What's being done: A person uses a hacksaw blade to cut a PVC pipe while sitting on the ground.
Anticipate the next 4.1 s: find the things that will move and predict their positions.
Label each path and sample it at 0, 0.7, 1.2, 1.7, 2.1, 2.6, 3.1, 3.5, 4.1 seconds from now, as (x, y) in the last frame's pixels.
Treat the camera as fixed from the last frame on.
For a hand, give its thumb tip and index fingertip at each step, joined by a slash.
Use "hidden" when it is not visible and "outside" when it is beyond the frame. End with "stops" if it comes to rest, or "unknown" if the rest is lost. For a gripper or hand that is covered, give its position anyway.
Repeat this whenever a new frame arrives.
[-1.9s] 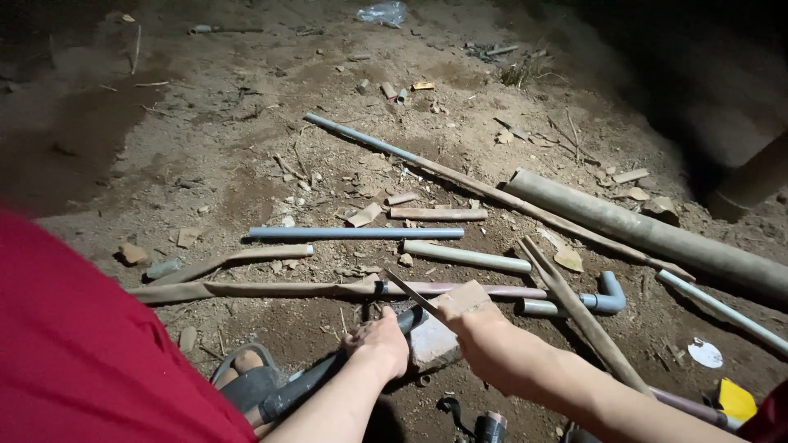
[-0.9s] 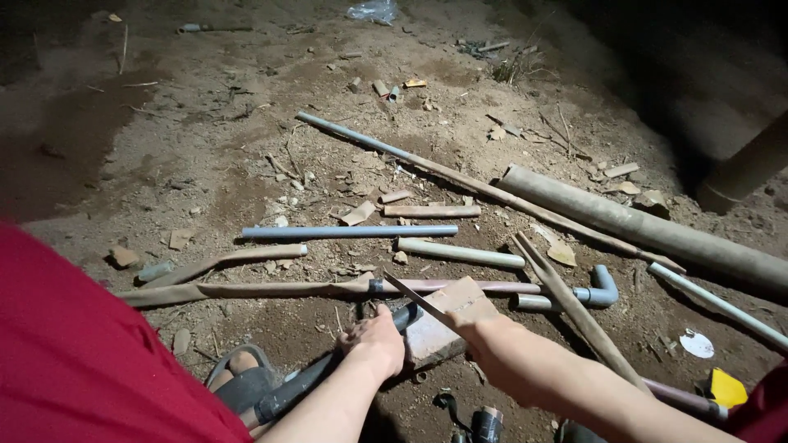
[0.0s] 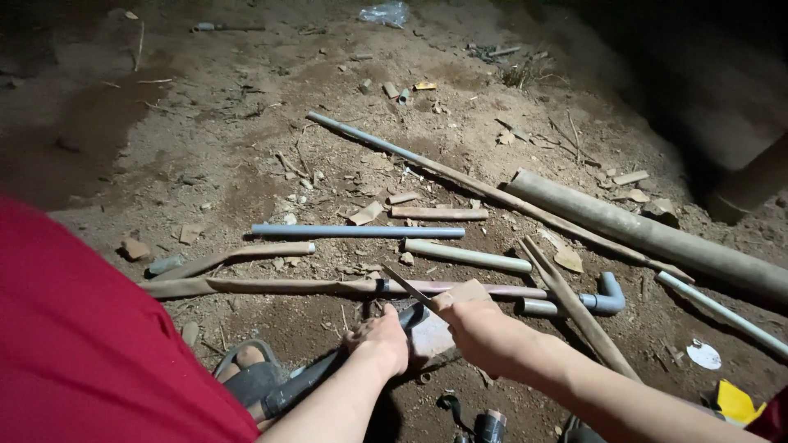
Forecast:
hacksaw blade with black taped handle: (421, 298) (419, 296) (422, 296) (427, 302) (447, 321) (429, 303) (424, 301) (448, 318) (470, 338)
left hand: (391, 359)/(385, 320) (389, 357)/(383, 320) (392, 356)/(385, 320) (390, 350)/(386, 326) (395, 344)/(384, 323) (391, 355)/(383, 319) (385, 358)/(384, 322) (391, 346)/(386, 321) (389, 354)/(383, 312)
right hand: (459, 316)/(472, 305) (459, 330)/(455, 318) (458, 309)/(464, 306) (463, 337)/(453, 338) (486, 363)/(473, 366) (467, 319)/(470, 318) (456, 327)/(446, 324) (482, 353)/(464, 348) (537, 415)/(538, 384)

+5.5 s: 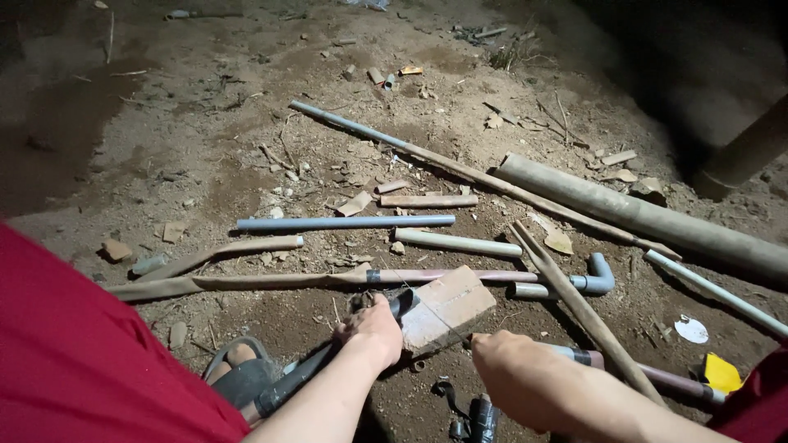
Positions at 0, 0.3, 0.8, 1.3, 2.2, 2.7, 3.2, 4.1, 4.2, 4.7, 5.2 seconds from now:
hacksaw blade with black taped handle: (449, 327) (456, 314) (439, 311) (447, 313) (453, 314) (433, 305) (427, 297) (427, 297) (437, 305) (425, 295) (450, 314)
left hand: (386, 340)/(379, 312) (382, 338)/(384, 316) (385, 332)/(382, 309) (382, 326)/(380, 315) (385, 326)/(386, 315) (394, 323)/(386, 314) (399, 328)/(389, 313) (393, 328)/(388, 313) (386, 331)/(386, 313) (395, 326)/(385, 312) (383, 329)/(387, 312)
right hand: (503, 373)/(535, 361) (533, 371)/(555, 352) (501, 384)/(520, 348) (518, 376)/(536, 351) (528, 368)/(549, 352) (470, 376)/(491, 366) (459, 341)/(485, 346) (476, 339)/(491, 325) (491, 367)/(511, 351) (449, 333)/(464, 344) (528, 385)/(550, 364)

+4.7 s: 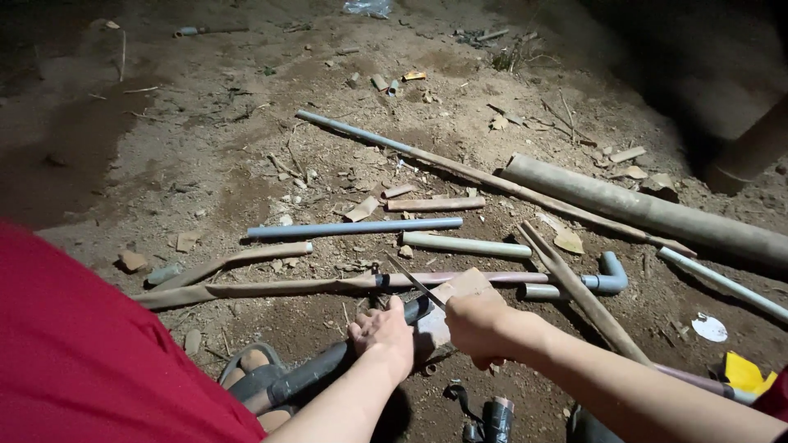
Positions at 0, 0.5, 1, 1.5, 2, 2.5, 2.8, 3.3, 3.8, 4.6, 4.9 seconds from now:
hacksaw blade with black taped handle: (433, 298) (458, 316) (459, 318) (463, 231) (493, 163) (607, 188) (585, 204) (588, 173) (571, 214) (561, 218) (562, 221)
PVC pipe wrapped in black rubber: (331, 359) (333, 362) (327, 355) (410, 206) (436, 182) (488, 231) (353, 329) (498, 237) (517, 252) (379, 327) (384, 327)
left hand: (404, 329)/(394, 315) (393, 333)/(396, 315) (388, 332)/(384, 296) (405, 235)/(397, 218) (437, 206)/(438, 202) (489, 257)/(495, 224) (481, 249)/(493, 202) (511, 247)/(497, 261) (530, 261)/(502, 311) (508, 281)/(492, 263) (515, 283)/(498, 269)
right hand: (458, 335)/(474, 346) (540, 386)/(562, 365) (492, 355)/(505, 369) (488, 294)/(488, 297) (508, 272)/(459, 261) (576, 219)/(561, 224) (569, 224)/(548, 231) (566, 195)/(544, 232) (545, 219)/(547, 246) (548, 221)/(509, 247) (552, 231)/(507, 242)

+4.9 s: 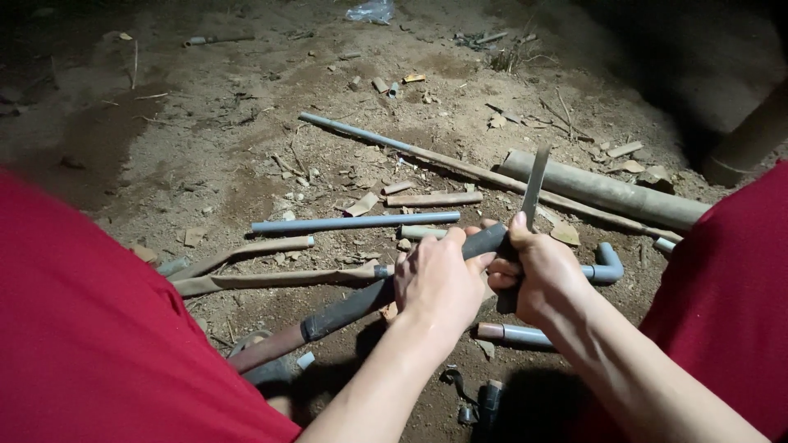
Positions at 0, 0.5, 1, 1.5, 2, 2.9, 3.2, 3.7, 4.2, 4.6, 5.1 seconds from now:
hacksaw blade with black taped handle: (531, 199) (518, 205) (442, 274) (436, 314) (443, 321) (423, 295) (447, 317) (426, 301) (421, 294) (445, 314) (434, 306)
PVC pipe wrapped in black rubber: (367, 300) (342, 308) (310, 355) (316, 351) stops
left hand: (486, 256)/(473, 246) (459, 227)/(452, 241) (388, 311)/(367, 277) (381, 327)/(371, 308) (390, 317)/(373, 316) (380, 336)/(376, 311) stops
right hand: (521, 208)/(482, 221) (508, 216)/(482, 233) (461, 320)/(463, 333) (464, 361)/(473, 357) (500, 382)/(505, 365) (448, 326)/(460, 341) (493, 382)/(509, 365) (460, 344)/(476, 340) (461, 352)/(474, 325) (500, 385)/(512, 358) (482, 379)/(504, 354)

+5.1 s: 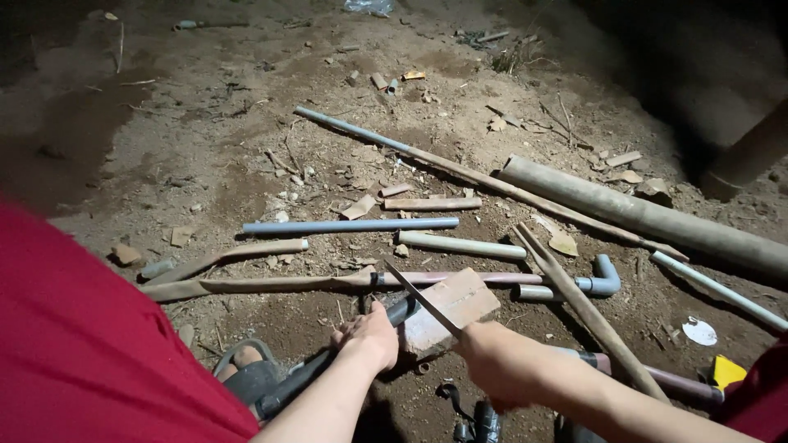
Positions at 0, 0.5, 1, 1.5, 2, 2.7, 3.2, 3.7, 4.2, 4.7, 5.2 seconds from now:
hacksaw blade with black taped handle: (441, 317) (430, 305) (445, 317) (432, 314) (442, 324) (442, 330) (420, 302) (441, 319) (445, 322) (440, 318) (423, 308)
left hand: (379, 348)/(376, 323) (381, 348)/(378, 322) (379, 345)/(370, 308) (386, 336)/(364, 313) (383, 332)/(376, 324) (374, 347)/(378, 326) (382, 339)/(381, 320) (384, 345)/(379, 324) (385, 344)/(380, 324) (376, 351)/(378, 324) (379, 347)/(376, 325)
right hand: (489, 395)/(513, 370) (467, 369)/(488, 359) (491, 384)/(505, 388) (472, 356)/(489, 358) (485, 372)/(498, 369) (494, 374)/(515, 367) (453, 344)/(475, 338) (497, 382)/(506, 377) (520, 406)/(542, 369) (506, 402)/(530, 367) (469, 360)/(485, 353)

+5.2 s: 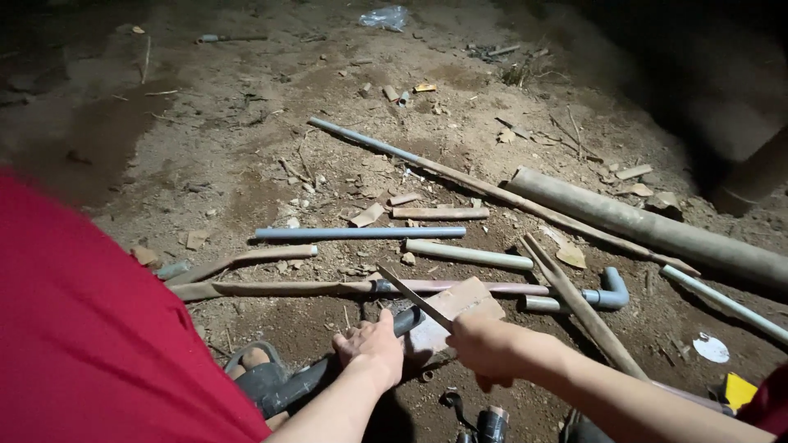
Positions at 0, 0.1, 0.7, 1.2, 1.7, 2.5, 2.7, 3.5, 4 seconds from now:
hacksaw blade with black taped handle: (432, 313) (445, 321) (448, 324) (430, 308) (435, 308) (428, 306) (443, 318) (454, 331) (440, 317)
right hand: (477, 366)/(493, 359) (488, 372)/(499, 380) (485, 396)/(503, 405) (473, 377)/(496, 366) (472, 359)/(487, 366) (474, 348)/(488, 349) (493, 373)/(507, 346) (501, 403)/(522, 398) (459, 359)/(473, 381)

